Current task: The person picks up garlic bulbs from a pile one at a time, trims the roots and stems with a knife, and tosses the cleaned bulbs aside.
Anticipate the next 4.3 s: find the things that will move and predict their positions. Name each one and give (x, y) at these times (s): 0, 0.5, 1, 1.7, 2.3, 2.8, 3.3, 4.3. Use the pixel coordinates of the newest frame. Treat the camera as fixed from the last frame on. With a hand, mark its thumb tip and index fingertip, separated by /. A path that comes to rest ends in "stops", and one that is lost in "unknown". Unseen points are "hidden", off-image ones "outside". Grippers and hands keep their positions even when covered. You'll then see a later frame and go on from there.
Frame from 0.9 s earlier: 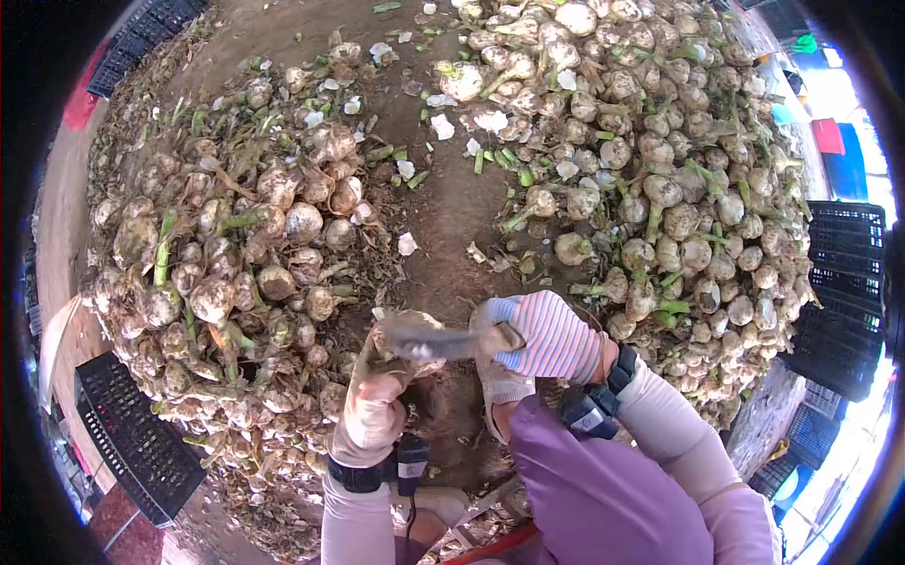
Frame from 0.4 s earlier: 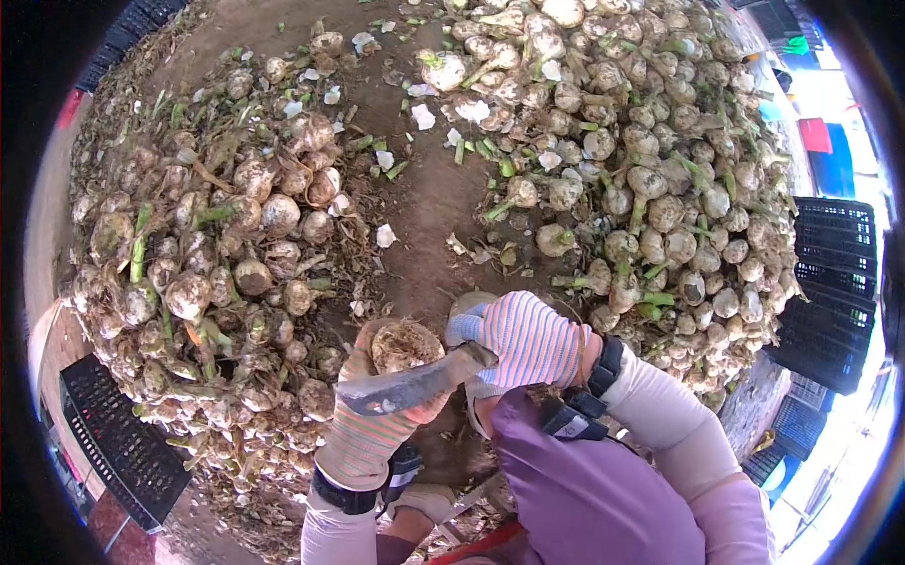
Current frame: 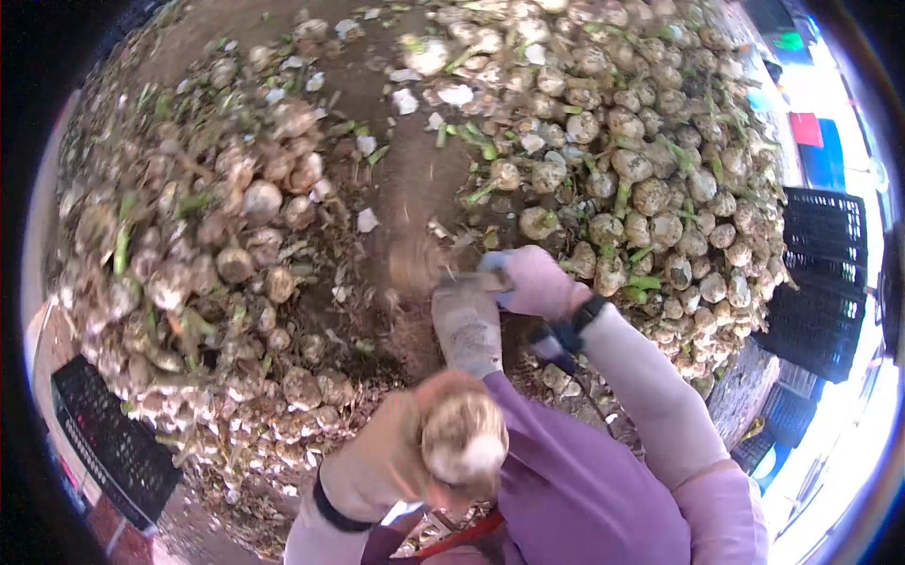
curved knife: (464, 281) (419, 357) (477, 263) (500, 234) (500, 230) (398, 354) (449, 363) (497, 244)
garlic bulb: (462, 435) (397, 324) (414, 387) (667, 282) hidden hidden hidden hidden
garlic bulb: (280, 284) (280, 284) (280, 284) (280, 284) (298, 281) (375, 326) (420, 346) (601, 312)
left hand: (479, 480)/(471, 381) (434, 345)/(425, 318) (421, 395)/(418, 339) (598, 346)/(592, 306) (275, 262)/(295, 269) (337, 324)/(367, 298) (417, 345)/(416, 319) (541, 342)/(547, 276)
right hand: (483, 295)/(483, 278) (465, 335)/(458, 312) (500, 285)/(500, 268) (507, 290)/(485, 288) (474, 289)/(478, 289) (451, 336)/(449, 311) (466, 335)/(449, 305) (472, 313)/(468, 309)

